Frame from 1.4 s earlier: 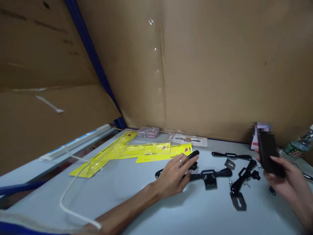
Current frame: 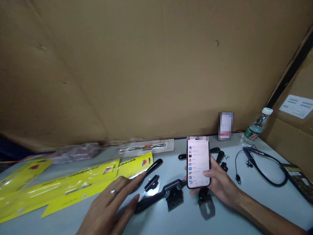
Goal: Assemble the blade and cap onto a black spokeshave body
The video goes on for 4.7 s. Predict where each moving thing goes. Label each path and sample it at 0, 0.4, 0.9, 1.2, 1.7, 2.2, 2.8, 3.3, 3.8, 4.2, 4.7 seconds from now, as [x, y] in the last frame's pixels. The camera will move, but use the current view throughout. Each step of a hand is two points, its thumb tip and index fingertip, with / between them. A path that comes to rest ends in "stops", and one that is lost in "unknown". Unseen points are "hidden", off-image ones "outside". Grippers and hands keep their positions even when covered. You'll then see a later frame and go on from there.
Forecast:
black smartphone: [199, 163] [198, 164] [198, 164] [198, 164] [198, 164] [198, 164] [199, 164] [198, 165] [198, 168] [211, 168] [201, 163]
right hand: [202, 174]/[195, 155] [206, 164]/[194, 158] [205, 161]/[194, 154] [202, 164]/[193, 156] [202, 166]/[192, 159] [204, 162]/[192, 160] [207, 159]/[192, 160] [208, 157]/[190, 159] [203, 181]/[194, 157] [208, 163]/[206, 161] [205, 176]/[196, 154]

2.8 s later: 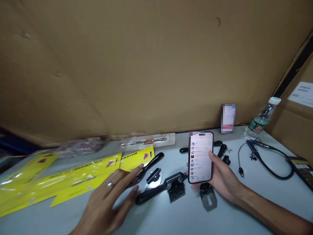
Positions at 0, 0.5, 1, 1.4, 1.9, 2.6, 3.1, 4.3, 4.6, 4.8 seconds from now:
black smartphone: [201, 157] [199, 158] [199, 161] [213, 161] [203, 156] stops
right hand: [208, 151]/[193, 153] [209, 150]/[191, 152] [204, 174]/[195, 150] [209, 156]/[207, 154] [206, 169]/[197, 147] [205, 156]/[197, 147] [202, 164]/[196, 151] [203, 178]/[195, 152] [204, 178]/[195, 154] [203, 171]/[196, 154]

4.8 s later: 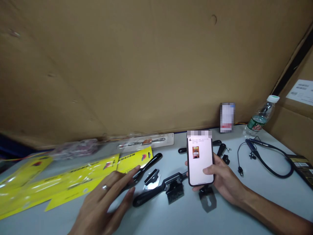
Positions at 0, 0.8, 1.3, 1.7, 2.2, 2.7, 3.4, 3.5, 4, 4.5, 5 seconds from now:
right hand: [202, 171]/[195, 154] [206, 184]/[194, 158] [204, 188]/[192, 158] [203, 188]/[192, 158] [202, 188]/[191, 158] [202, 189]/[192, 157] [202, 189]/[192, 155] [202, 189]/[191, 157] [203, 187]/[191, 154] [203, 187]/[191, 158] [203, 189]/[190, 159]

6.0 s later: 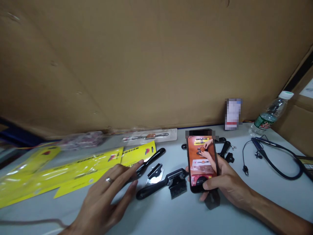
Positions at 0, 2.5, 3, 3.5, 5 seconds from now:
right hand: [202, 188]/[194, 154] [208, 190]/[195, 157] [212, 192]/[196, 160] [213, 192]/[195, 161] [210, 191]/[194, 158]

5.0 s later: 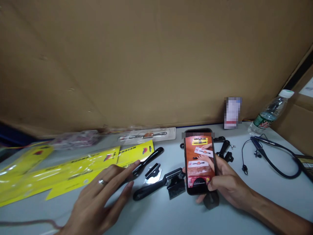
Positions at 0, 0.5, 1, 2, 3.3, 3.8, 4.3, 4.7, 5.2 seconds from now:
right hand: [209, 191]/[193, 157] [210, 191]/[192, 154] [209, 192]/[193, 158] [208, 192]/[193, 161] [207, 194]/[192, 154] stops

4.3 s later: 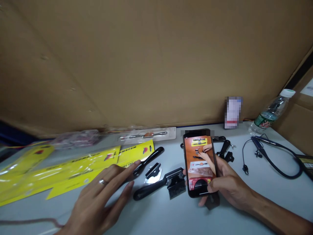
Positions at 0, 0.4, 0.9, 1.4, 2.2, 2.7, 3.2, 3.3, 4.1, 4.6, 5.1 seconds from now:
right hand: [209, 194]/[193, 151] [208, 194]/[193, 152] [208, 193]/[193, 153] [209, 193]/[192, 154] [210, 194]/[192, 157] [210, 194]/[193, 161] [210, 194]/[193, 162] [210, 194]/[193, 161] [210, 194]/[193, 161] [211, 188]/[197, 159] [210, 186]/[196, 159]

